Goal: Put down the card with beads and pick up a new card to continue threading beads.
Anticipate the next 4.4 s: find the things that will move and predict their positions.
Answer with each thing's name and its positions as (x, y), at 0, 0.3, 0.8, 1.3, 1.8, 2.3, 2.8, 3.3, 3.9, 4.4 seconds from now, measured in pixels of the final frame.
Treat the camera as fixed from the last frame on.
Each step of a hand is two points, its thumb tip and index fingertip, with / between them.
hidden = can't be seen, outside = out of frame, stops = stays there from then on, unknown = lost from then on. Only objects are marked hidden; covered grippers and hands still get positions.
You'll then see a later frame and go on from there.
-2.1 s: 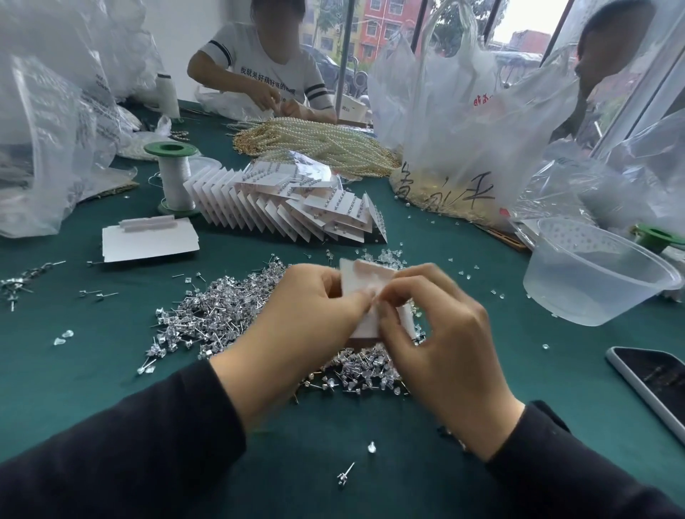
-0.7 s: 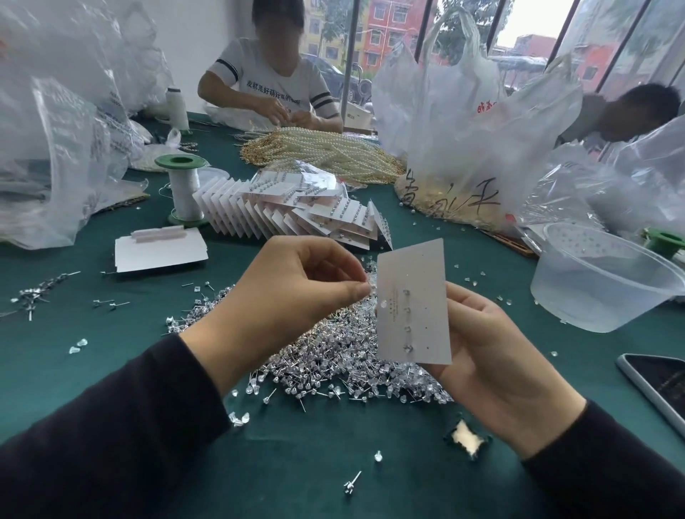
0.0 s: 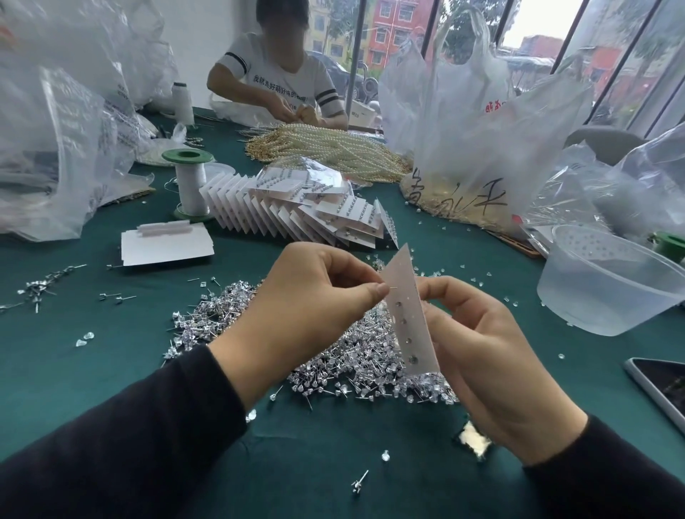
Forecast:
white earring display card: (410, 311) (409, 312) (400, 318) (411, 317) (402, 317) (411, 306) (391, 303) (368, 302) (374, 314) (393, 328)
left hand: (392, 288)/(388, 292) (392, 286)/(387, 292) (395, 287)/(391, 294) (384, 295)/(387, 301) (447, 274)/(435, 291) (425, 303)/(442, 291) (385, 266)/(389, 299) (354, 262)/(348, 301) (372, 275)/(350, 301) (391, 287)/(369, 321)
right hand: (408, 308)/(399, 308) (404, 305)/(396, 310) (405, 312)/(386, 307) (399, 301)/(392, 310) (410, 298)/(399, 305) (418, 293)/(416, 294) (442, 273)/(433, 264) (429, 317)/(426, 314) (447, 295)/(441, 296) (400, 299)/(395, 298)

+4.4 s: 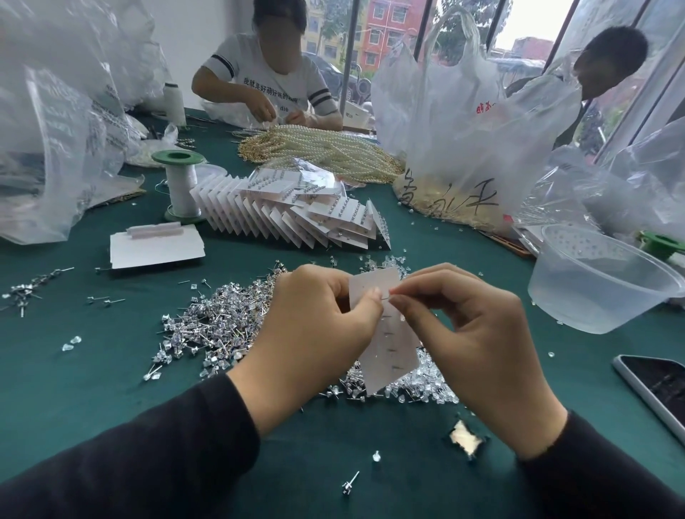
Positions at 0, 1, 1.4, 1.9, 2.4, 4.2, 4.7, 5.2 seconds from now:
white earring display card: (384, 329) (386, 325) (388, 329) (404, 309) (445, 291) hidden hidden (419, 323)
left hand: (381, 287)/(360, 322) (390, 277)/(366, 321) (395, 289)/(361, 331) (382, 226)/(395, 315) (354, 322)/(353, 323) (391, 298)/(402, 287) (388, 287)/(395, 282) (392, 287)/(385, 294)
right hand: (391, 299)/(385, 298) (387, 301)/(383, 298) (395, 304)/(395, 311) (412, 289)/(410, 294) (447, 265)/(451, 266) unknown

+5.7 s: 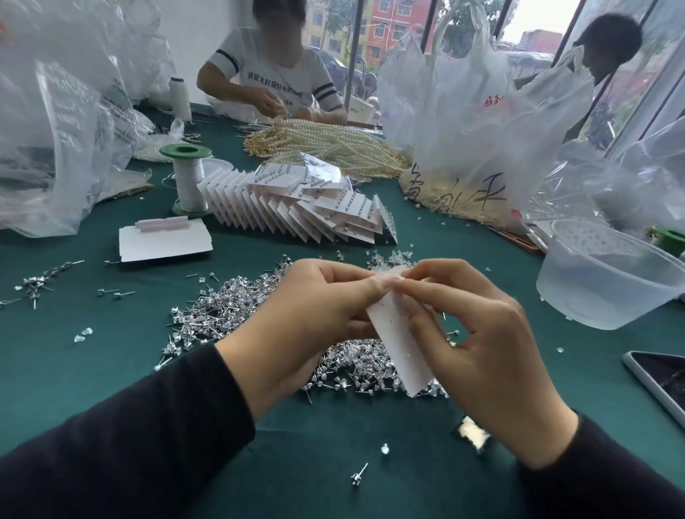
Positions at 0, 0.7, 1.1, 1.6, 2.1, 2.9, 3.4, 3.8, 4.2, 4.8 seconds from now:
white earring display card: (401, 330) (376, 307) (387, 325) (406, 352) (406, 354) (401, 360) (390, 362) (395, 369) stops
left hand: (395, 278)/(404, 294) (354, 269)/(356, 280) (364, 283)/(367, 292) (384, 307)/(386, 320) (382, 302)/(386, 319) (395, 297)/(382, 328) (386, 294)/(383, 319) (386, 296)/(376, 333) (390, 298)/(383, 331) (415, 281)/(382, 334)
right hand: (404, 295)/(389, 277) (453, 338)/(453, 343) (459, 319)/(459, 325) (459, 308)/(453, 310) (457, 284)/(473, 312) (397, 309)/(390, 306) (392, 308)/(383, 309) (387, 311)/(379, 312) (392, 318)/(387, 316) (393, 312)/(383, 312)

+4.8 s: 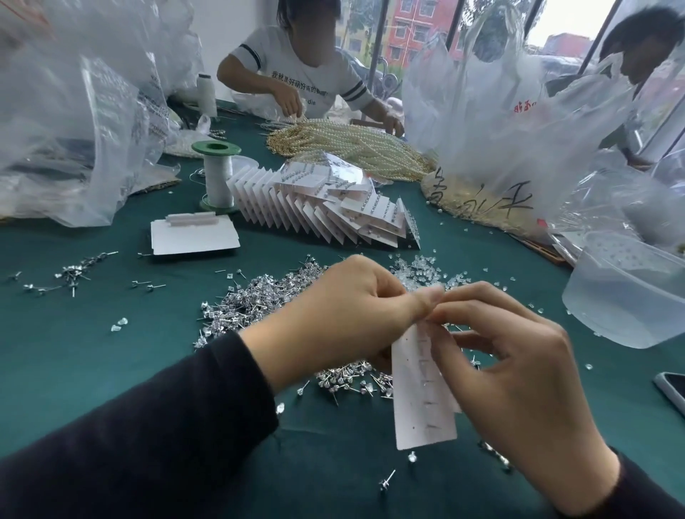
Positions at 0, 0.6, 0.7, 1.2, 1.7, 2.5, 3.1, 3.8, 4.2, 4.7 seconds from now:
white earring display card: (422, 377) (452, 267) (438, 240) (388, 287) (412, 259) (419, 260) (420, 270) (318, 343) (318, 352) (316, 361)
left hand: (450, 290)/(412, 341) (231, 273)/(233, 262) (241, 278)/(228, 270) (266, 252)/(260, 245) (275, 240)/(271, 254) (295, 263)/(307, 260) (334, 274)/(345, 260) (341, 273)/(342, 306) (330, 306)/(327, 323) (328, 312)/(328, 324)
right hand: (425, 320)/(414, 319) (453, 244)/(440, 241) (422, 238)/(419, 228) (366, 289)/(360, 271) (374, 288)/(384, 265) (365, 300)/(363, 271) (373, 302)/(351, 267) (353, 295)/(345, 298) (476, 276)/(457, 275) (456, 294)/(444, 301)

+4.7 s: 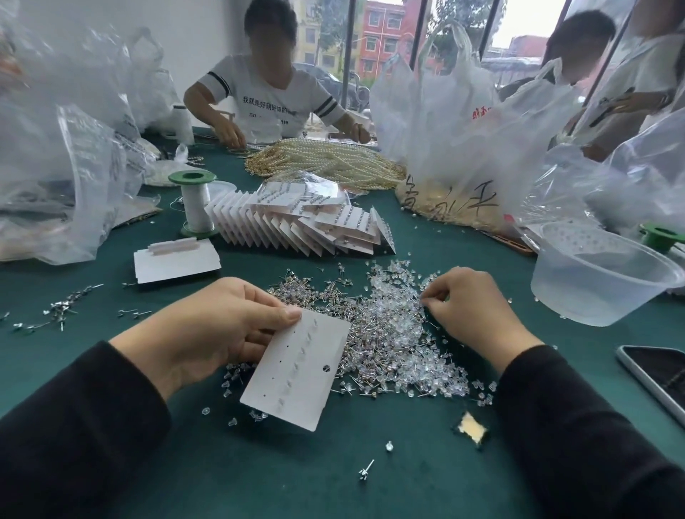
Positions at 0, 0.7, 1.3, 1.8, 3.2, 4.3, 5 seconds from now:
white earring display card: (296, 367) (314, 362) (315, 372) (314, 367) (302, 346) (302, 353) (299, 348)
left hand: (304, 321)/(305, 332) (315, 310)/(316, 325) (318, 308)/(320, 330) (314, 297)/(323, 320) (307, 287)/(303, 307) (311, 293)/(312, 309) (309, 289)/(309, 307)
right hand: (428, 293)/(418, 301) (372, 281)/(370, 276) (315, 313)/(308, 312) (317, 311)/(309, 315) (495, 443)/(487, 402) (485, 364)/(461, 339) (498, 299)/(489, 289)

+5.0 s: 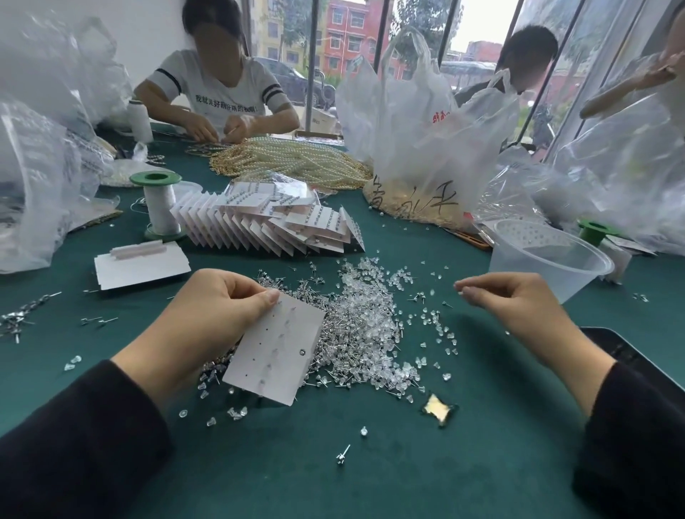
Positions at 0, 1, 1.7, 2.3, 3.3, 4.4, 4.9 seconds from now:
white earring display card: (275, 346) (277, 348) (286, 358) (301, 324) (300, 336) (301, 332) (307, 327)
left hand: (282, 288)/(283, 306) (285, 288)/(288, 298) (288, 291)/(281, 325) (174, 270)/(185, 267) (200, 301)/(211, 304) (213, 314)/(204, 314) (210, 297)/(195, 312)
right hand: (458, 290)/(450, 282) (406, 311)/(406, 317) (299, 294)/(292, 299) (318, 289)/(313, 295) (314, 296)/(310, 303) (316, 292)/(311, 285) (322, 288)/(317, 296)

